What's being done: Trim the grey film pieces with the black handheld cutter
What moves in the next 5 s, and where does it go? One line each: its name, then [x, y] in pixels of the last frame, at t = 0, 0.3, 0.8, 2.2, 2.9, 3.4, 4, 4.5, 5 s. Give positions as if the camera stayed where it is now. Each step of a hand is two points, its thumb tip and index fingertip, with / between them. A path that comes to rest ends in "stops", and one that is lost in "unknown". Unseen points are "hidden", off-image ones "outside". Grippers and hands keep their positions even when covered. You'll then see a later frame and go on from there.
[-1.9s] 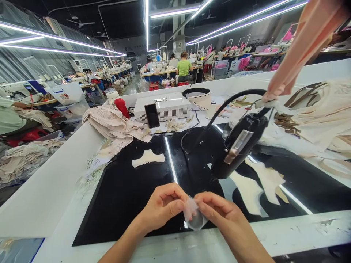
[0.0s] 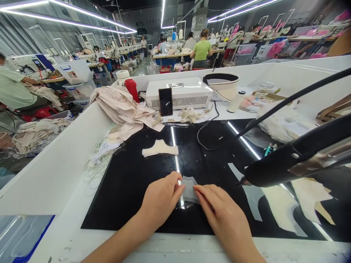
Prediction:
black handheld cutter: [299, 157] [299, 157] [299, 157] [299, 157] [299, 157] [307, 143] [256, 153] [257, 151] [251, 151]
grey translucent film piece: [189, 190] [189, 191] [188, 191] [189, 187] [198, 197] [201, 201] stops
left hand: [180, 185]/[180, 185] [181, 187]/[179, 192] [180, 187]/[178, 193] [188, 196]/[191, 196] [188, 198]/[192, 198] [192, 203]/[199, 201] stops
right hand: [200, 193]/[193, 190] [198, 195]/[192, 192] [198, 195]/[192, 193] [197, 194]/[191, 193] [270, 197]/[285, 182] [262, 162]/[270, 138] [225, 169]/[231, 147] [223, 166]/[231, 146] [222, 163]/[228, 144]

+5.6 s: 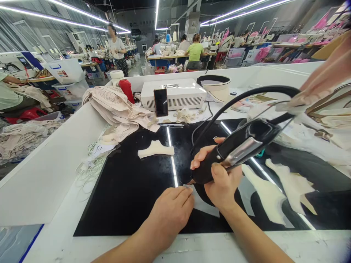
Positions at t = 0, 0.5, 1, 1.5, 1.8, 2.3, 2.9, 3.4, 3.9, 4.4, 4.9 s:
black handheld cutter: [236, 150] [235, 146] [314, 176] [315, 181] [335, 194] [342, 186] [221, 163] [209, 173] [213, 164] [212, 165] [209, 166]
grey translucent film piece: [197, 200] [199, 200] [198, 199] [199, 200] [199, 200] [199, 201] [179, 200] [173, 199] [178, 201] stops
left hand: [190, 201]/[194, 197] [195, 205]/[194, 201] [196, 209]/[196, 199] [196, 208]/[195, 199] [196, 208]/[195, 199] [194, 205]/[198, 198] [167, 206]/[169, 194] [172, 206]/[169, 197] [169, 206]/[168, 196] [166, 206]/[166, 205] [164, 206]/[168, 203]
right hand: [210, 162]/[216, 143] [209, 160]/[217, 143] [260, 185]/[275, 162] [259, 187]/[274, 169] [274, 198]/[287, 175] [284, 194]/[294, 170] [190, 178]/[203, 158] [184, 176]/[197, 159] [182, 179]/[195, 160] [182, 180]/[195, 162] [179, 181]/[194, 170]

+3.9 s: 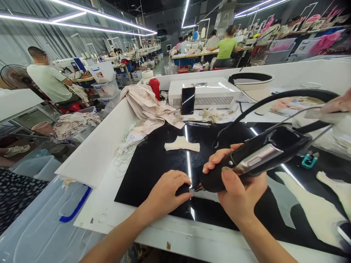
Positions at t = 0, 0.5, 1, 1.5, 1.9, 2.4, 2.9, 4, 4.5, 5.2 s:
black handheld cutter: [254, 156] [253, 157] [249, 158] [250, 157] [248, 157] [249, 164] [311, 162] [330, 180] [331, 177] [298, 161]
grey translucent film piece: [202, 194] [202, 195] [201, 194] [200, 195] [200, 196] [195, 196] [211, 196] [216, 196] stops
left hand: [192, 196]/[193, 187] [190, 196]/[190, 194] [188, 195]/[192, 193] [187, 200]/[192, 198] [185, 198]/[190, 198] [185, 195]/[191, 192] [198, 198]/[204, 194] [210, 217]/[219, 188] [207, 220]/[217, 191] [212, 223]/[217, 189]
right hand: [221, 165]/[234, 150] [219, 166]/[234, 152] [215, 167]/[231, 159] [215, 167]/[229, 157] [214, 166]/[227, 155] [211, 171]/[223, 157] [260, 167]/[277, 151] [273, 182]/[291, 163] [269, 182]/[288, 163] [246, 166]/[263, 152]

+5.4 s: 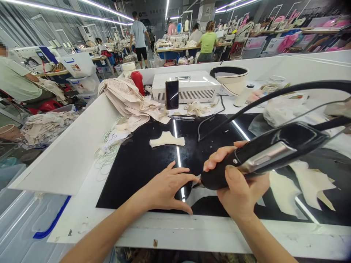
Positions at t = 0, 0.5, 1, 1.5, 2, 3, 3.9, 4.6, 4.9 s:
black handheld cutter: [262, 154] [269, 166] [264, 170] [298, 160] [272, 155] [279, 170] [302, 165] [301, 158] [305, 159]
grey translucent film piece: [199, 192] [196, 189] [194, 190] [188, 183] [189, 184] [190, 188] [196, 180] [197, 183] [196, 185]
left hand: [195, 214]/[201, 182] [195, 215]/[200, 181] [195, 216]/[199, 184] [167, 166]/[176, 167] [195, 219]/[199, 184] [196, 220]/[201, 184] [189, 191]/[191, 184] [190, 190]/[192, 191] [189, 189]/[192, 191]
right hand: [224, 164]/[237, 147] [225, 176]/[236, 156] [224, 183]/[233, 159] [250, 169]/[263, 150] [228, 166]/[244, 149] [233, 183]/[243, 159] [252, 173]/[267, 152] [249, 161]/[267, 148] [253, 165]/[267, 148]

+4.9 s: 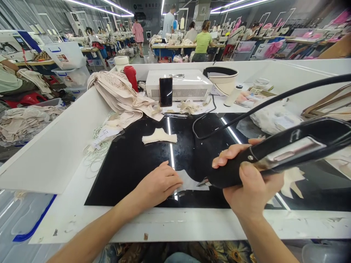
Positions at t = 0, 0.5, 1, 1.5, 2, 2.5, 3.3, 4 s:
black handheld cutter: [280, 152] [251, 156] [263, 158] [258, 160] [266, 163] [277, 153] [288, 152] [287, 132]
grey translucent film piece: [186, 180] [184, 179] [187, 181] [186, 181] [188, 184] [189, 184] [192, 185] [184, 187]
left hand: [180, 184]/[183, 186] [181, 188]/[184, 187] [182, 198]/[189, 189] [183, 207]/[190, 190] [185, 210]/[187, 194] [189, 209]/[195, 189] [187, 206]/[195, 189] [177, 180]/[179, 182]
right hand: [237, 159]/[249, 143] [213, 166]/[226, 149] [221, 167]/[234, 149] [220, 173]/[229, 154] [224, 172]/[235, 152] [235, 162]/[249, 145] [244, 156]/[261, 142] [227, 171]/[225, 154]

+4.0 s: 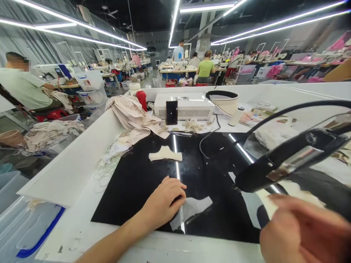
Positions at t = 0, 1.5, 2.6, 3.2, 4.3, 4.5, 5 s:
grey translucent film piece: [190, 209] [165, 153] [170, 152] stops
grey translucent film piece: [252, 203] hidden [254, 200] [236, 205] [211, 221] [212, 223] [209, 223]
left hand: [183, 200]/[185, 204] [166, 151]/[164, 146] [228, 211]/[232, 215] [218, 216]/[226, 216] [204, 208]/[205, 205] [205, 210]/[205, 208] [203, 204]/[199, 207]
right hand: [232, 195]/[230, 177] [172, 152]/[172, 152] [257, 218]/[249, 214] [255, 239]/[235, 231] [235, 237]/[222, 234] [233, 232]/[218, 225] [225, 224]/[218, 221]

